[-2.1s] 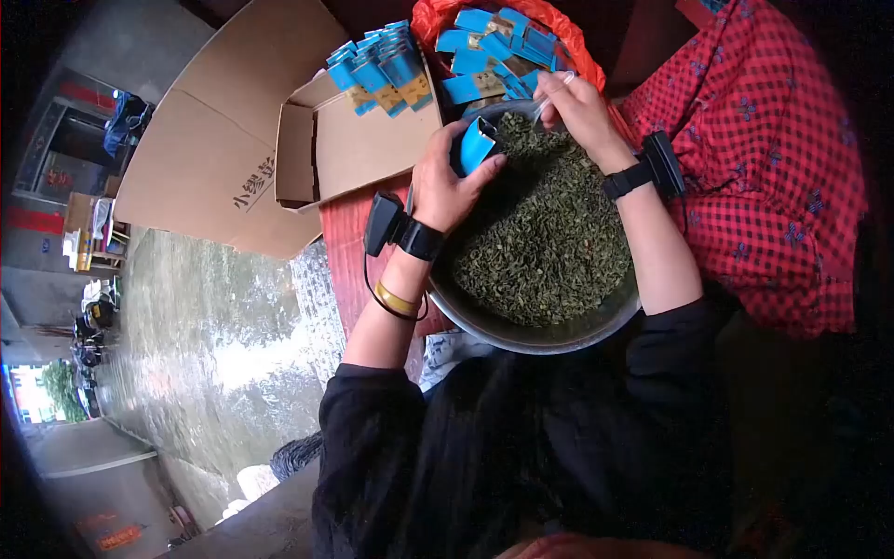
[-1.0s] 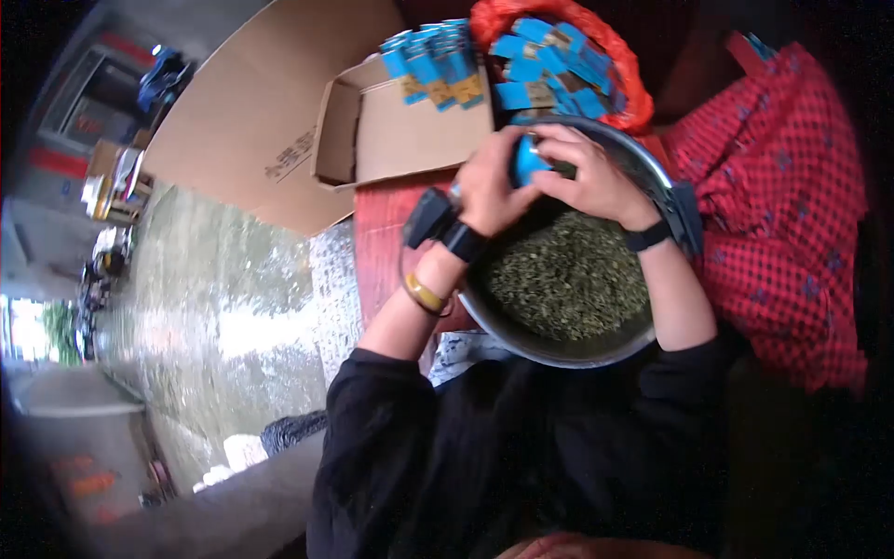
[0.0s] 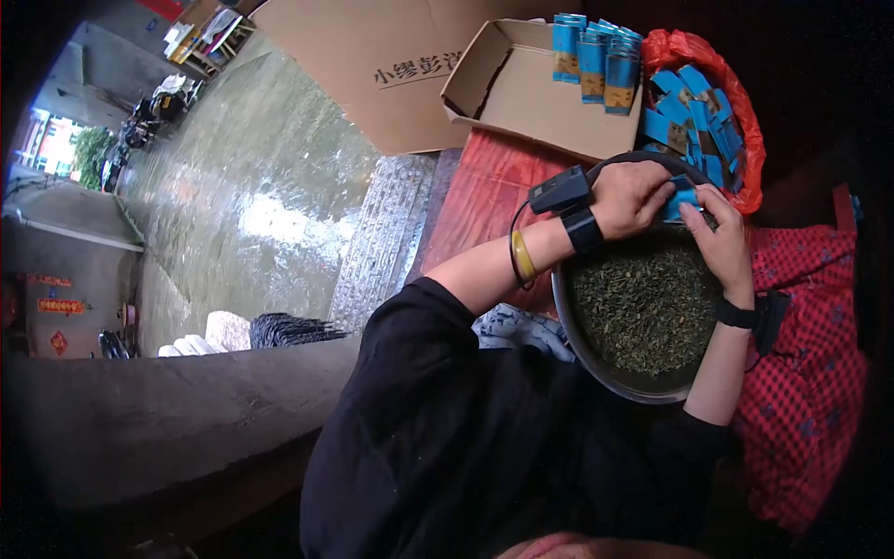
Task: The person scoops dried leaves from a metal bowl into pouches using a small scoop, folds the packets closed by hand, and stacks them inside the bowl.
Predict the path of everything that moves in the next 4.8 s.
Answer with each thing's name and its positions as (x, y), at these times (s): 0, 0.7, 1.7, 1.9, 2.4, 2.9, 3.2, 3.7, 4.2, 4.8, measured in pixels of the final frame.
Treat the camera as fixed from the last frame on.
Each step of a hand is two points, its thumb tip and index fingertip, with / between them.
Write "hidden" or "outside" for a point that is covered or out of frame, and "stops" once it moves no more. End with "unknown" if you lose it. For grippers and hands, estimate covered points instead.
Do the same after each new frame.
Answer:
blue and gold pouch: (679, 200) (686, 177) (677, 171) (676, 173) (676, 194) (680, 196) (605, 76) (565, 43) (575, 50) (575, 50)
left hand: (673, 189)/(669, 182) (661, 173)/(662, 167) (669, 178)/(656, 178) (666, 168)/(650, 181) (660, 175)/(652, 177) (665, 180)/(664, 165) (591, 61)/(592, 61) (585, 66)/(579, 67) (698, 99)/(695, 78) (706, 131)/(704, 117)
right hand: (686, 209)/(690, 206) (703, 186)/(717, 167) (677, 189)/(673, 173) (674, 192)/(674, 201) (702, 176)/(696, 188) (713, 179)/(712, 197) (705, 180)/(701, 162) (694, 189)/(690, 174) (666, 195)/(660, 195) (666, 212)/(673, 213)

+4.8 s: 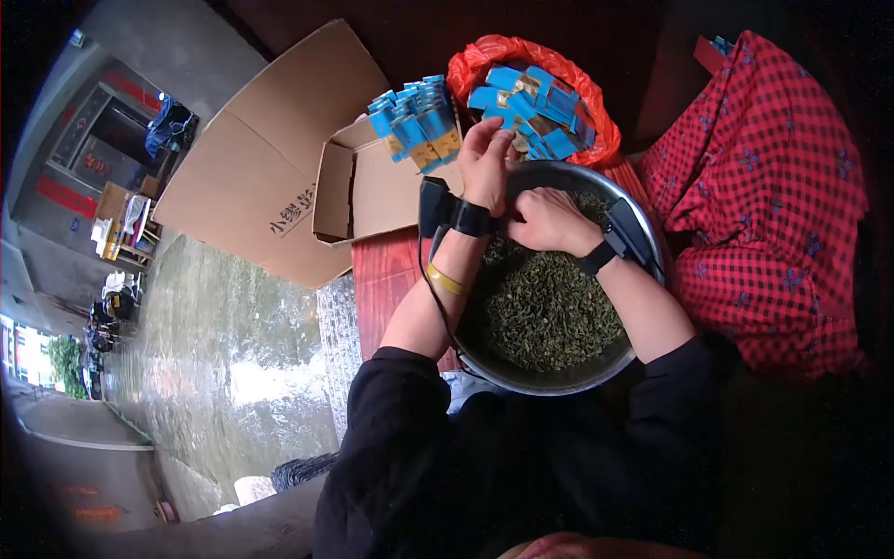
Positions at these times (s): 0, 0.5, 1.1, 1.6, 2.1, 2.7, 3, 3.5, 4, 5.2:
left hand: (502, 131)/(497, 119) (460, 117)/(485, 116) (405, 141)/(471, 121) (434, 118)/(461, 110) (511, 153)/(505, 128) (533, 157)/(521, 142) (515, 150)/(505, 141) (525, 157)/(523, 145) (527, 169)/(523, 159) (522, 167)/(511, 155)
right hand: (511, 223)/(523, 217) (500, 227)/(504, 226) (481, 228)/(478, 221) (480, 226)/(471, 214) (488, 215)/(486, 174) (470, 281)/(442, 251) (475, 273)/(452, 225) (483, 250)/(480, 215) (491, 231)/(484, 203) (462, 273)/(477, 281)

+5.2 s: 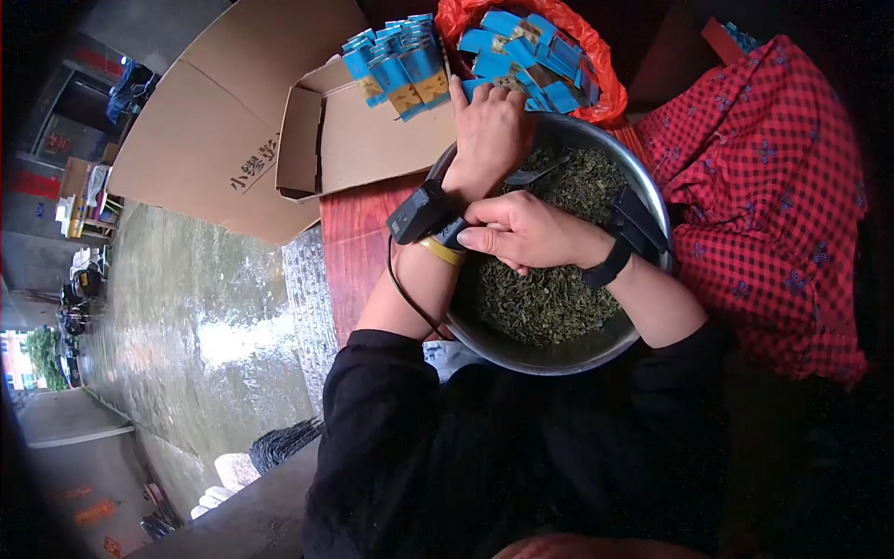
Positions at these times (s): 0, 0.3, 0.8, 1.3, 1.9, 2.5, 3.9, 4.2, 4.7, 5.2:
bunch of flat blue and gold pouches: hidden hidden hidden hidden (538, 70) (540, 65) (577, 93) (557, 203) (566, 254) (544, 323)
left hand: (528, 117)/(516, 103) (531, 101)/(524, 96) (547, 122)/(540, 122) (548, 125)/(541, 127) (484, 75)/(490, 74) (530, 128)/(516, 115) (532, 87)/(487, 53) (521, 185)/(528, 174) (528, 228)/(532, 210) (535, 311)/(524, 287)
right hand: (463, 241)/(478, 249) (472, 230)/(487, 224) (495, 178)/(488, 200) (474, 207)/(465, 224) (510, 156)/(513, 165) (553, 88)/(557, 54) (598, 89)/(588, 62) (596, 196)/(593, 150) (592, 232)/(607, 168) (585, 297)/(585, 273)

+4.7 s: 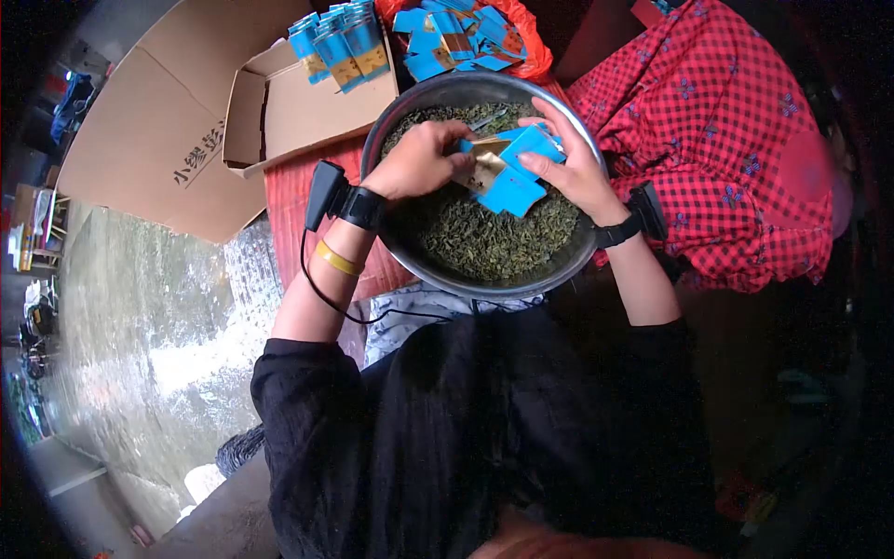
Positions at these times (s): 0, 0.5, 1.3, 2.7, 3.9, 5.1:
small clear scoop: (485, 122) (485, 122) (485, 122) (485, 122) hidden (477, 81)
bunch of flat blue and gold pouches: (506, 170) (495, 231) (490, 231) (512, 238) stops
blue and gold pouch: hidden hidden hidden (513, 248) (479, 76) (432, 86)
left hand: (467, 161)/(469, 146) (484, 222)/(470, 210) (494, 182)/(495, 170) (502, 246)/(496, 247) (466, 97)/(464, 103) (417, 102)/(421, 90)
right hand: (528, 153)/(535, 102) (530, 217)/(526, 197) (524, 259)/(521, 236) (547, 189)/(521, 189) (488, 116)/(477, 102) (494, 55)/(492, 65)

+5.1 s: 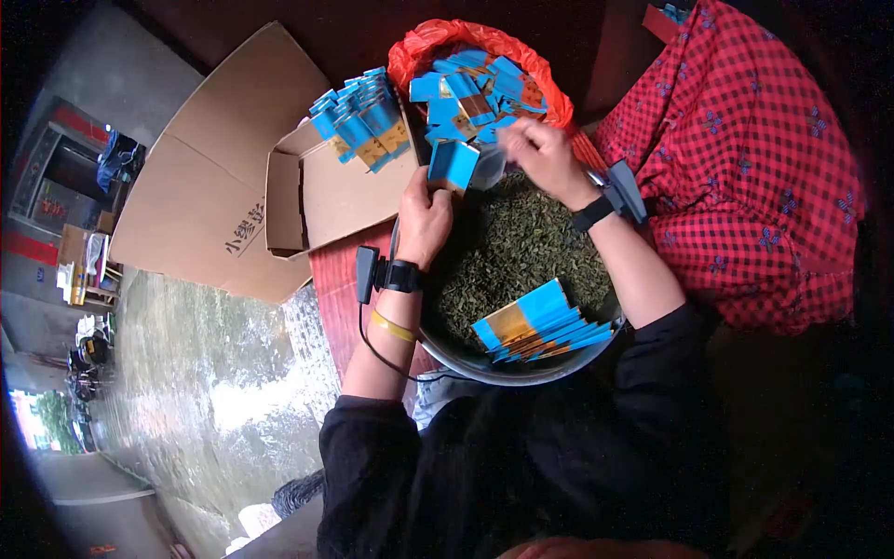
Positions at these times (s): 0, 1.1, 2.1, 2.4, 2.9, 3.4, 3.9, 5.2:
small clear scoop: (489, 166) (508, 138) (486, 156) (504, 151) (491, 156) (492, 149) (493, 151) (508, 159)
blue and gold pouch: (450, 172) (465, 177) (471, 175) (461, 170) (460, 171) (469, 175) stops
left hand: (436, 191)/(440, 177) (449, 196)/(444, 172) (481, 199)/(450, 152) (476, 193)/(444, 152) (474, 194)/(442, 154) (481, 200)/(452, 156) stops
right hand: (502, 135)/(504, 143) (535, 107)/(530, 117) (509, 145)/(510, 142) (528, 121)/(529, 126) (498, 152)/(502, 169) (516, 126)/(510, 132) (505, 156)/(515, 160) (516, 136)/(522, 138)

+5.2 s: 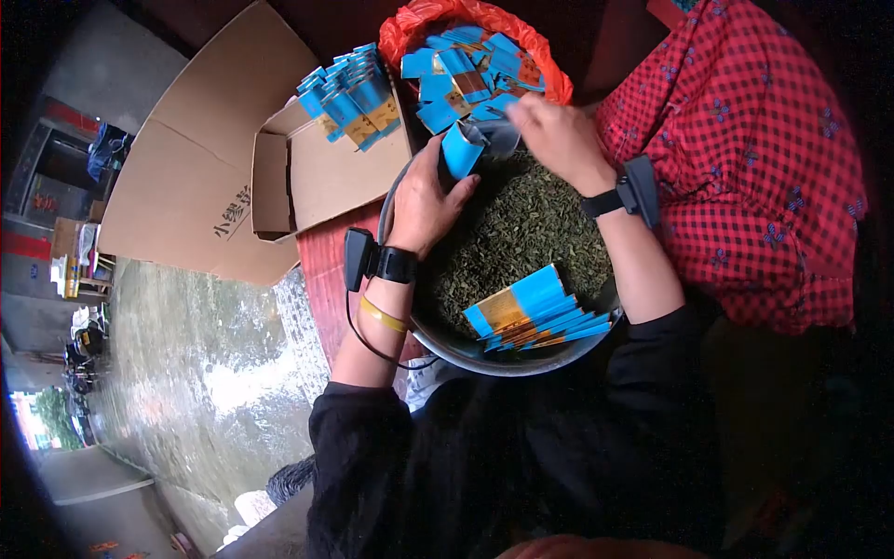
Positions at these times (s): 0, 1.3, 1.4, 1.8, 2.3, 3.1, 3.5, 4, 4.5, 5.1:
small clear scoop: (503, 137) (505, 179) stops
blue and gold pouch: (460, 151) (453, 148) (453, 148) (470, 168) (468, 168) (479, 154) (473, 144) (466, 144) (320, 120) (323, 118)
left hand: (474, 179)/(443, 136) (472, 177)/(441, 137) (469, 176)/(437, 136) (474, 189)/(454, 139) (470, 188)/(464, 153) (464, 164)/(464, 158) (465, 161)/(447, 140) (446, 160)/(443, 142) (308, 120)/(313, 121) (313, 125)/(305, 124)
right hand: (512, 113)/(519, 115) (513, 133)/(515, 127) (502, 155)/(501, 140) (476, 191)/(475, 170) (474, 191)/(478, 174) (493, 127)/(496, 130) (493, 128)/(494, 125) (487, 123)/(487, 105) (487, 133)/(477, 117) (488, 139)/(479, 125)

